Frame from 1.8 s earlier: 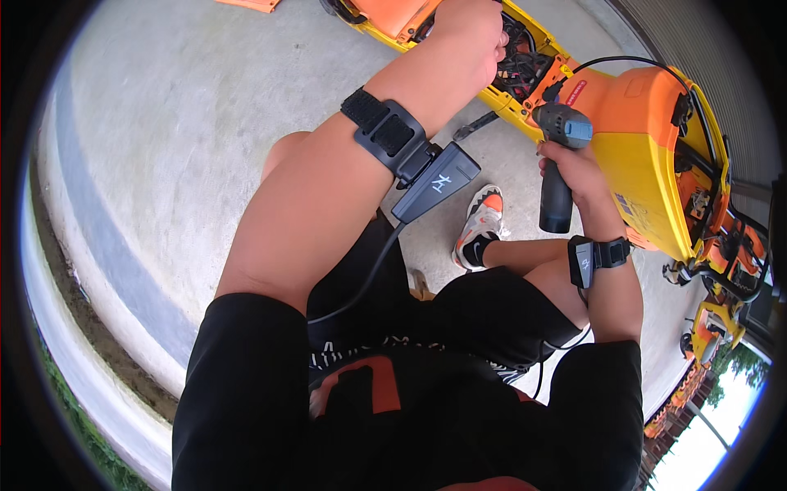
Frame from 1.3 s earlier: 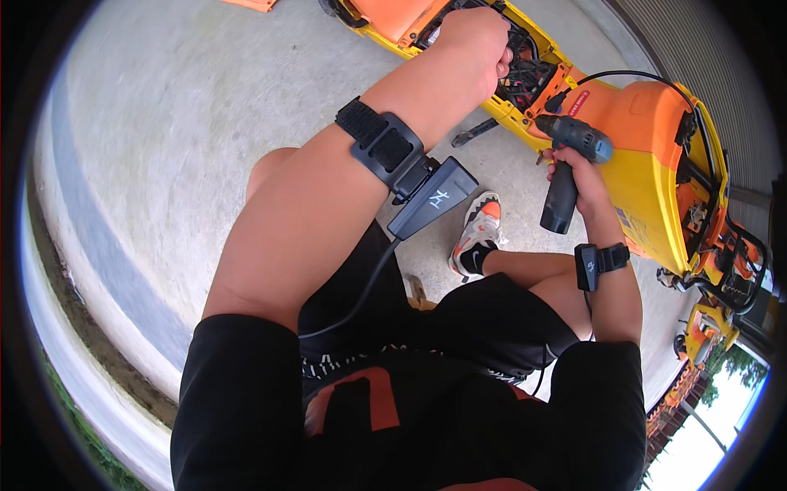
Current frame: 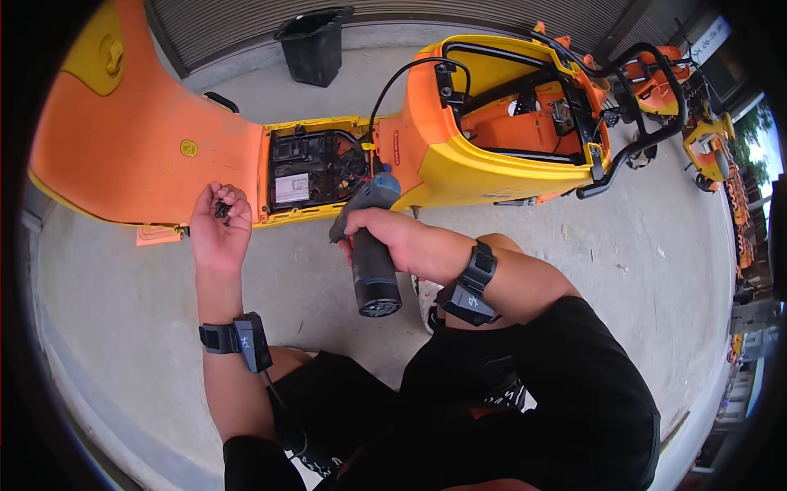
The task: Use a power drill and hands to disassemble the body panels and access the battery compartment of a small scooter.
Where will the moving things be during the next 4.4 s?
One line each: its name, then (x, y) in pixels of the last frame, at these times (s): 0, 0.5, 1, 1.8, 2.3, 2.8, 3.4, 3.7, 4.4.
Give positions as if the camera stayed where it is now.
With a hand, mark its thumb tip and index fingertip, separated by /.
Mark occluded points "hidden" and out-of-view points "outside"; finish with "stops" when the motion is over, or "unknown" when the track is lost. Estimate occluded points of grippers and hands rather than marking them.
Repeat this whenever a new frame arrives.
blue-black cordless power drill: (370, 236) (388, 229) (413, 209) hidden hidden (364, 288) (328, 326) (329, 297) (348, 289)
handful of small black screws: (221, 209) (251, 204) hidden hidden hidden (208, 229) hidden hidden hidden
left hand: (217, 187)/(223, 189) (235, 185)/(244, 186) (288, 138)/(298, 140) (281, 97)/(295, 89) (258, 136)/(265, 132) (195, 209)/(197, 211) (178, 221)/(182, 220) (199, 200)/(207, 201) (219, 201)/(222, 205)
right hand: (348, 230)/(345, 233) (370, 221)/(364, 226) (385, 202)/(383, 206) (359, 258)/(362, 255) (322, 244)/(314, 256) (344, 292)/(346, 295) (322, 327)/(326, 326) (323, 298)/(337, 293) (363, 301)/(353, 302)

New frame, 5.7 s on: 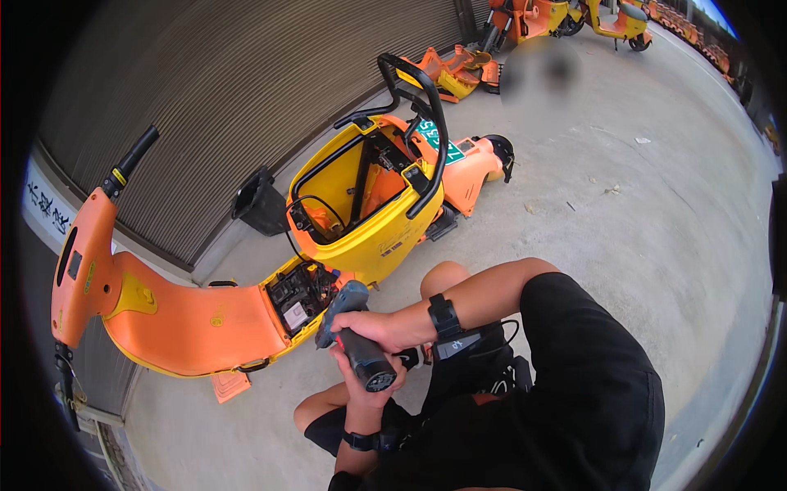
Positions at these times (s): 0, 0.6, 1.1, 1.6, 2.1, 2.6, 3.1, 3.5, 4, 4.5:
blue-black cordless power drill: (353, 331) (377, 320) (381, 332) (382, 341) (369, 338) (342, 370) (469, 309) (597, 309) (587, 411) (571, 398)
handful of small black screws: hidden hidden hidden hidden hidden hidden hidden (498, 296) (521, 303) hidden
yellow helmet with black interior: (498, 153) (498, 153) (498, 153) (500, 157) (549, 233) (530, 295) stops
left hand: (326, 352)/(378, 364) (360, 327)/(394, 348) (364, 330)/(380, 357) (363, 337)/(377, 364) (347, 339)/(360, 369) (327, 376)/(354, 395) (486, 351)/(477, 362) (500, 280)/(505, 284) (513, 289)/(518, 294) (516, 264)/(519, 273)
right hand: (333, 327)/(334, 343) (491, 207)/(496, 222) (515, 190)/(516, 175) (500, 184)/(500, 181) (537, 261)/(540, 259) (510, 320)/(515, 315) (487, 303)/(438, 304) (594, 300)/(588, 299) (582, 399)/(578, 398) (567, 390)/(564, 393)

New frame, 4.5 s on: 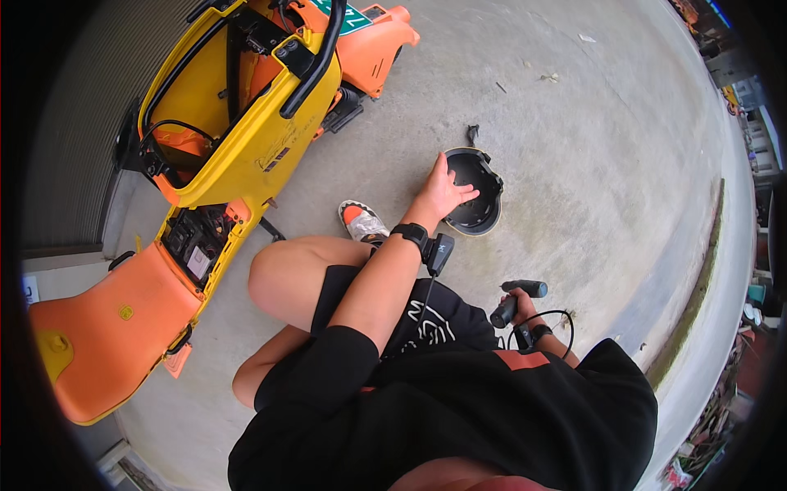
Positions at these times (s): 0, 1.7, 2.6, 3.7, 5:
blue-black cordless power drill: (515, 300) (135, 332) (196, 223) (194, 233) (198, 237)
long yellow side trim panel: (224, 263) (224, 263) (224, 263) (223, 269) (226, 281)
left hand: (442, 154)/(445, 163) (162, 361)/(153, 348) (154, 346)/(158, 342) (227, 234)/(234, 229) (235, 238)/(241, 236)
right hand: (510, 291)/(507, 294) (134, 342)/(127, 331) (184, 233)/(193, 227) (173, 234)/(182, 230) (176, 236)/(182, 232)

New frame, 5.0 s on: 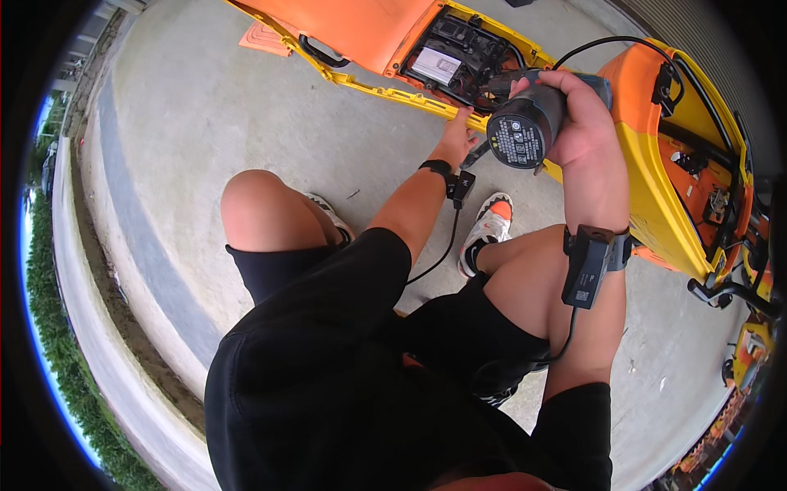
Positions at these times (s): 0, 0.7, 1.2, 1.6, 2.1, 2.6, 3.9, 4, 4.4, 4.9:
blue-black cordless power drill: (539, 108) (541, 106) (531, 104) (522, 114) (521, 118) (516, 111) (481, 84) (478, 80) (478, 78) (485, 90)
long yellow side trim panel: (412, 101) (388, 135) (368, 139) (306, 146) (298, 157) (227, 139) stops
left hand: (470, 108)/(469, 112) (413, 184)/(413, 185) (372, 164)/(379, 155) (333, 144)/(336, 138) (333, 172)/(326, 178) (276, 97)/(282, 96) (261, 9)/(281, 11) (255, 6)/(278, 7) outside unknown
right hand: (541, 74)/(538, 79) (539, 73)/(521, 79) (535, 74)/(530, 80) (528, 77)/(523, 83) (524, 83)/(521, 87) (518, 77)/(515, 82) (475, 61)/(474, 65) (472, 56)/(470, 62) (469, 58)/(463, 63) (475, 65)/(469, 73)

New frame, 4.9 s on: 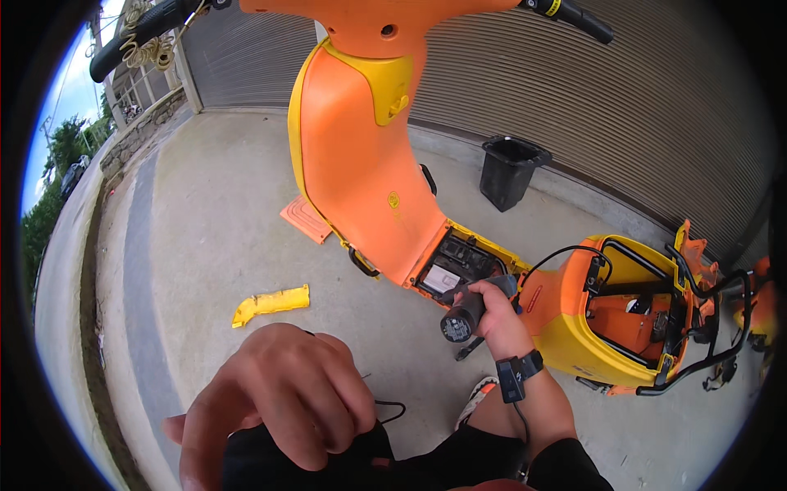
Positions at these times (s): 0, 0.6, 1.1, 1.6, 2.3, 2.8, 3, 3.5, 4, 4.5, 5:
blue-black cordless power drill: (476, 303) (480, 305) (477, 308) (444, 323) (441, 325) (436, 329) (431, 333) (424, 345) (428, 347) (425, 353) (457, 338)
left hand: (195, 437)/outside (291, 479)/outside (294, 466)/outside (309, 469)/outside (327, 459)/outside (339, 470)/(338, 436) (321, 468)/(363, 487) (407, 248)/(415, 279) (361, 220)/(369, 220) (361, 239)/(368, 242) (330, 233)/(319, 242)
right hand: (470, 286)/(465, 290) (475, 285)/(470, 290) (473, 286)/(470, 289) (437, 309)/(437, 309) (434, 310)/(436, 310) (426, 317)/(429, 317) (421, 322)/(423, 322) (411, 334)/(413, 334) (414, 337)/(415, 337) (412, 342)/(413, 342) (450, 319)/(439, 322)

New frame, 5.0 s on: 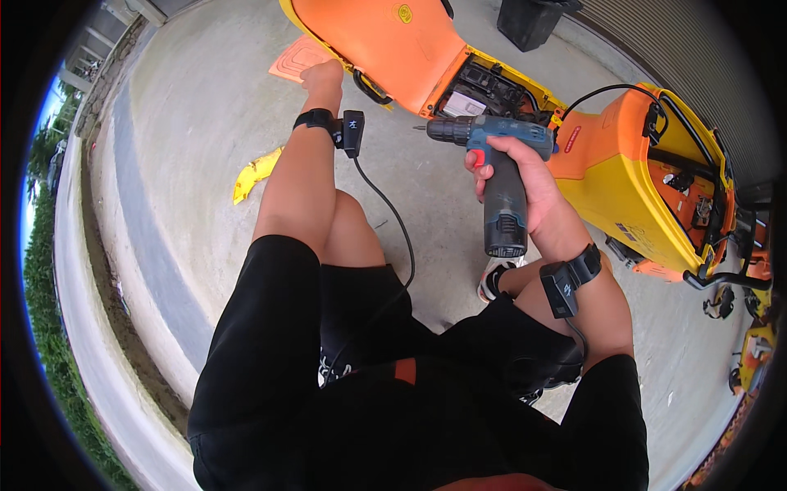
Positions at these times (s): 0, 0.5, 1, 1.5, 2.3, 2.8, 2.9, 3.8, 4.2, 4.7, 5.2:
blue-black cordless power drill: (500, 166) (555, 154) (518, 137) (477, 109) (492, 119) (486, 122) (477, 126) (504, 129) (488, 167) (466, 205) (398, 180)
left hand: (328, 65)/(315, 79) (397, 37)/(410, 51) (475, 7)/(512, 13) outside (446, 1)/(461, 14) (440, 5)/(447, 16) (435, 10)/(440, 19) (483, 119)/(496, 140) (494, 162)/(495, 172) (480, 203)/(478, 211) (410, 192)/(403, 192)
right hand: (494, 140)/(477, 146) (573, 139)/(521, 117) (525, 127)/(482, 94) (488, 85)/(446, 87) (498, 97)/(460, 102) (494, 98)/(461, 106) (493, 102)/(463, 109) (513, 103)/(484, 107) (483, 139)/(463, 149) (470, 181)/(460, 194) (471, 117)/(467, 111)

